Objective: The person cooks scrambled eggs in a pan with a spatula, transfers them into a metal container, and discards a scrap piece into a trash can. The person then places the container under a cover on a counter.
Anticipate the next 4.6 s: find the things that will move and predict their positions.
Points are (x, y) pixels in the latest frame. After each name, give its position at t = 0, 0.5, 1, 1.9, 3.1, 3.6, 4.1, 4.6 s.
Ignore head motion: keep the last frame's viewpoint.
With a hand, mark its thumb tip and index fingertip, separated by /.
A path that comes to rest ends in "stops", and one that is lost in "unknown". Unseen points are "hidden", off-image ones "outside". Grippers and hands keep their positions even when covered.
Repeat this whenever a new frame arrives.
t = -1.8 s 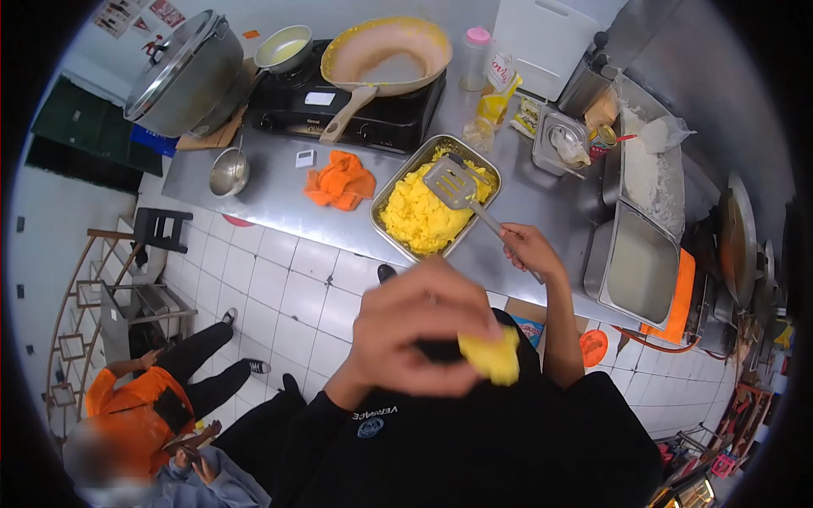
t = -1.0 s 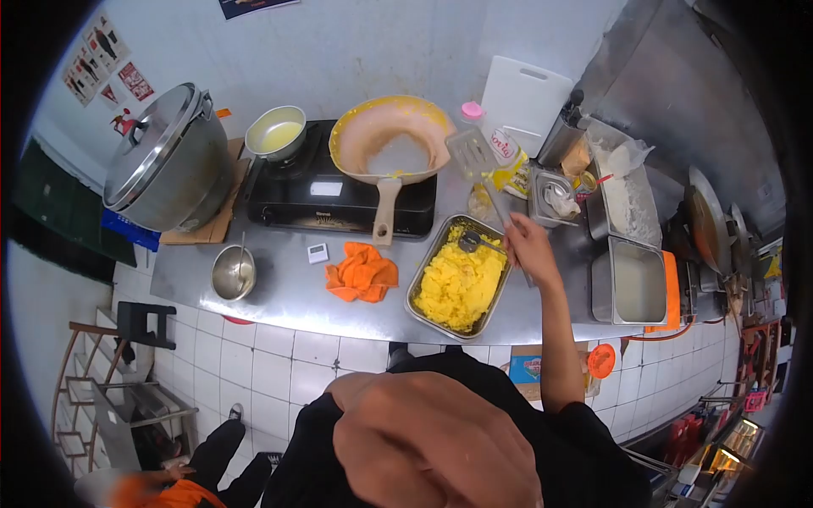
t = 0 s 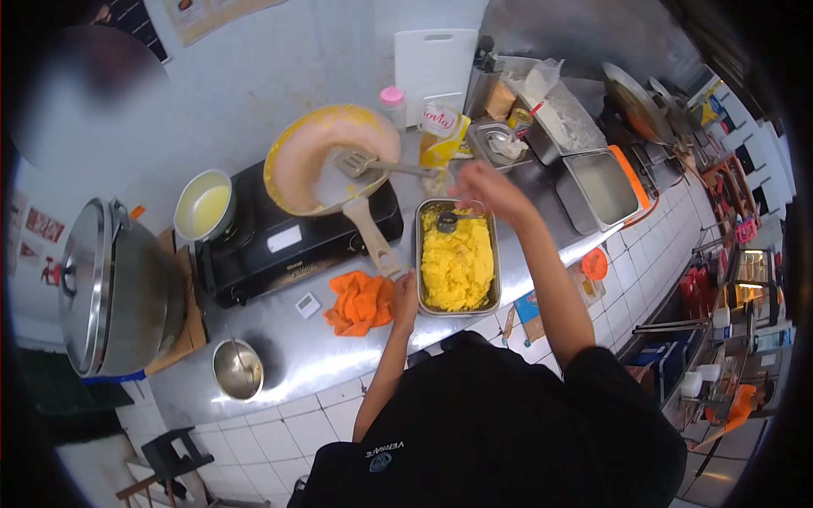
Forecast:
metal container of scrambled eggs: (456, 258) (456, 265) (529, 297) (682, 307) (712, 230) (714, 212) (718, 215) (716, 223)
left hand: (413, 272)/(414, 277) (415, 268)/(424, 278) (499, 293)/(497, 305) (682, 286)/(673, 293) (712, 216)/(708, 219) (714, 201)/(711, 204) (721, 206)/(717, 205) (720, 216)/(716, 216)
right hand: (464, 176)/(464, 183) (501, 258)/(490, 269) (567, 300)/(547, 308) (689, 327)/(680, 333) (717, 243)/(712, 245) (720, 223)/(716, 225) stops

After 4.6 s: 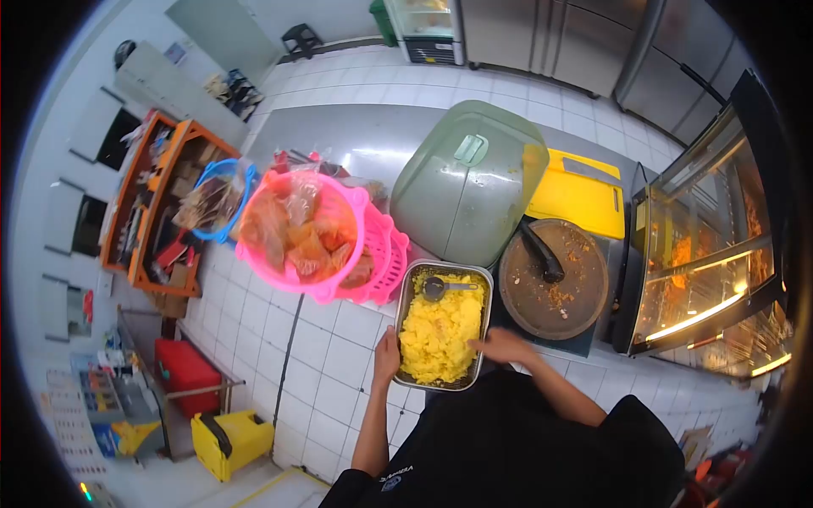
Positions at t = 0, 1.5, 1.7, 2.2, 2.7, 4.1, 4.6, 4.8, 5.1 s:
metal container of scrambled eggs: (441, 325) (455, 292) (459, 268) (464, 241) (464, 237) hidden hidden hidden (480, 212)
green mesh food cover: (469, 182) (519, 111) (536, 162) (512, 202) (483, 228) (493, 224) stops
left hand: (392, 329)/(400, 334) (402, 295)/(412, 305) (403, 272)/(412, 274) (413, 293)/(426, 280) (406, 304)/(431, 292) (224, 351)/(225, 347) (201, 341)/(203, 341) (177, 286)/(181, 286) (166, 206)/(169, 205)
right hand: (471, 330)/(484, 334) (592, 32)/(593, 48) (639, 64)/(630, 82) (587, 143)/(587, 163) (509, 176)/(514, 192) (196, 320)/(203, 316) (170, 240)/(177, 238) (174, 229)/(182, 229) (185, 188)/(192, 190)

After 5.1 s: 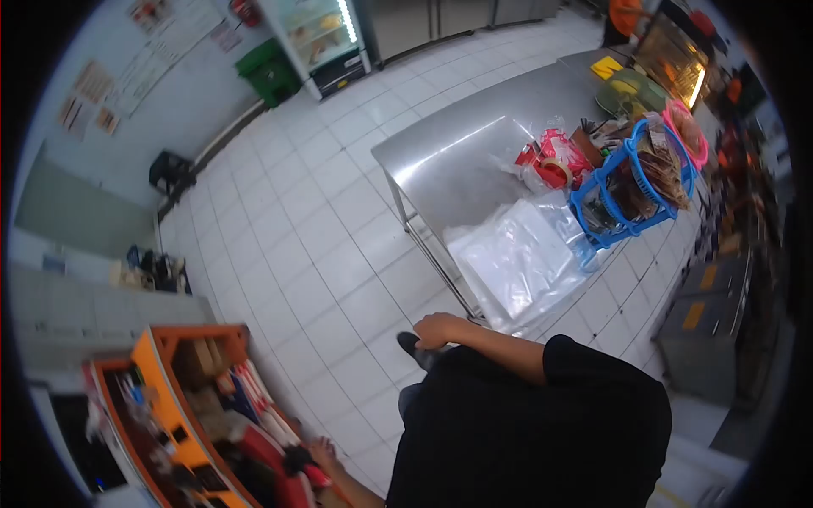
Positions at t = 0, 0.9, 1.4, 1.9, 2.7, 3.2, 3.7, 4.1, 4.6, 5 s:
left hand: (318, 438)/(317, 433) (269, 152)/(271, 156) unknown
right hand: (416, 343)/(422, 334) (336, 147)/(347, 157) unknown

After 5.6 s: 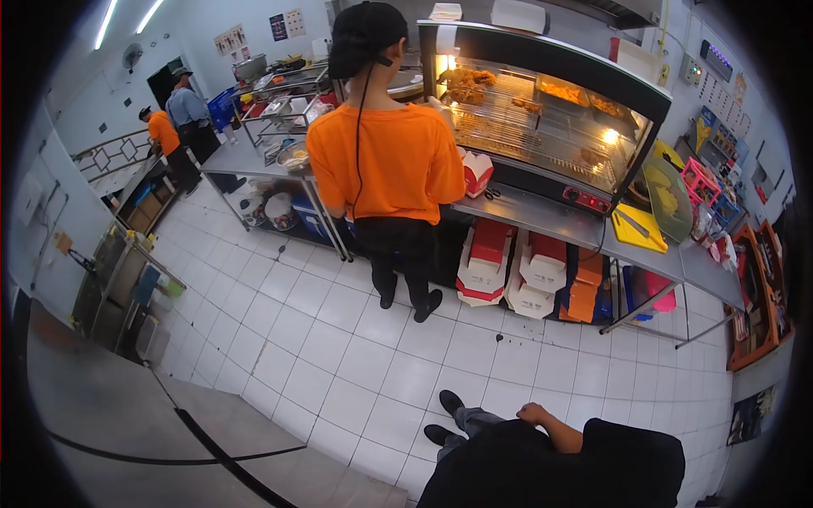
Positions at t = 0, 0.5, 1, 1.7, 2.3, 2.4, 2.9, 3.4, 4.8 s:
right hand: (516, 416)/(520, 416) (515, 406)/(518, 409) (521, 412)/(525, 416) (522, 413)/(525, 416) (483, 395)/(486, 397) (470, 389)/(475, 391) (381, 334)/(388, 340) (323, 287)/(328, 291) (288, 139)/(293, 141)

